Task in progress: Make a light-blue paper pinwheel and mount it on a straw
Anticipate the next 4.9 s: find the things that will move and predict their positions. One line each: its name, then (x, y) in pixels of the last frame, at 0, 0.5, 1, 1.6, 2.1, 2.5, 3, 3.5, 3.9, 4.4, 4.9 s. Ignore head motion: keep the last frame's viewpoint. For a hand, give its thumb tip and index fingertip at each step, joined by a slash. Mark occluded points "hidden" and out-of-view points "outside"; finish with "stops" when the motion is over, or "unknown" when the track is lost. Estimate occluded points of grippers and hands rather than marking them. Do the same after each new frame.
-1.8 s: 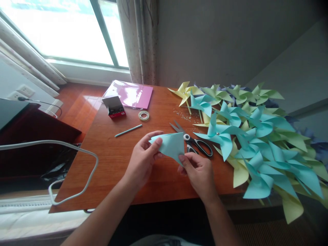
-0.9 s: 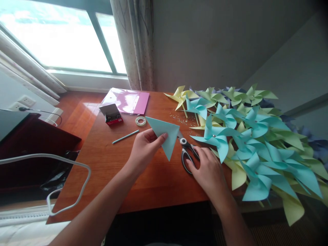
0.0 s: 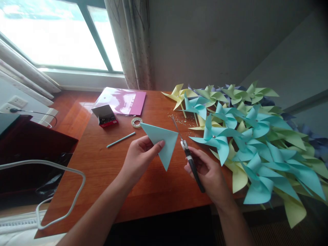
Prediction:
light-blue paper square: (163, 141) (162, 141) (162, 141) (163, 141) (162, 140) (161, 139) (162, 139) (168, 138) (174, 143) (182, 146) (188, 150)
black-and-white handled scissors: (187, 152) (187, 153) (188, 154) (189, 153) (194, 147) (189, 143) (186, 143) (179, 137) stops
left hand: (167, 143)/(167, 142) (167, 142)/(166, 142) (168, 144)/(166, 141) (169, 144)/(167, 143) (167, 142)/(165, 143) (165, 141)/(164, 141) (165, 141)/(165, 143) (173, 152)/(173, 144) (171, 146)/(162, 131) (164, 147)/(167, 134) (179, 164)/(180, 150)
right hand: (184, 165)/(186, 148) (185, 166)/(186, 148) (186, 167)/(187, 148) (185, 167)/(187, 149) (187, 158)/(190, 146) (193, 152)/(193, 143) (191, 152)/(190, 144) (170, 156)/(180, 135) (182, 156)/(185, 139) (192, 156)/(190, 142) (201, 156)/(197, 142)

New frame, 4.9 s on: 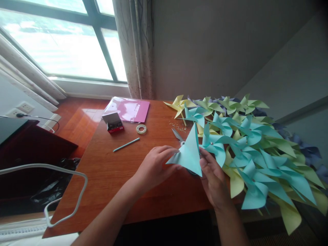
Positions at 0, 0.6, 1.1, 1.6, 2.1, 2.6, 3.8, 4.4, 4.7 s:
light-blue paper square: (189, 154) (187, 156) (190, 157) (187, 156) (186, 154) (187, 153) (182, 150) stops
left hand: (181, 167)/(181, 155) (183, 172)/(183, 154) (182, 168)/(184, 155) (180, 166)/(181, 153) (179, 164)/(180, 152) (174, 152)/(179, 154) (165, 145)/(170, 146) (166, 148)/(161, 134) (169, 150)/(167, 143)
right hand: (200, 159)/(196, 148) (201, 161)/(195, 150) (203, 166)/(195, 150) (200, 162)/(195, 151) (200, 163)/(198, 150) (204, 161)/(200, 150) (202, 164)/(199, 156) (206, 163)/(199, 155) (208, 160)/(200, 152)

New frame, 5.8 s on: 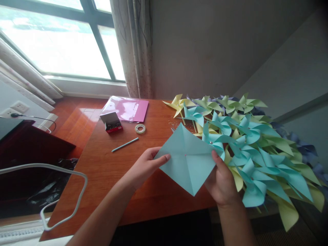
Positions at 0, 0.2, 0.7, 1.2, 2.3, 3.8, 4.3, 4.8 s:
light-blue paper square: (187, 157) (188, 159) (184, 162) (165, 134) (163, 136) (155, 131) (157, 135) (158, 135)
black-and-white handled scissors: (194, 172) (194, 172) (194, 172) (190, 150) (191, 162) (186, 183) (183, 179) (182, 178)
left hand: (173, 155)/(176, 153) (174, 159)/(177, 155) (174, 172)/(179, 167) (164, 151)/(161, 154) (167, 149)/(165, 145) (167, 148)/(165, 155) (170, 151)/(168, 156) (170, 151)/(168, 158)
right hand: (212, 149)/(204, 140) (213, 144)/(200, 139) (200, 139)/(197, 135) (192, 161)/(192, 155) (188, 178)/(190, 172) (189, 198)/(185, 204) (185, 194)/(181, 200) (185, 194)/(181, 200)

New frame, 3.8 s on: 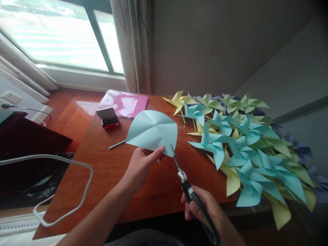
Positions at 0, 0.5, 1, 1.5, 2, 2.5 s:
black-and-white handled scissors: (186, 184) (182, 181) stops
right hand: (188, 201)/(183, 205) (184, 197)/(179, 201) (184, 196)/(179, 200) (182, 195)/(179, 201) stops

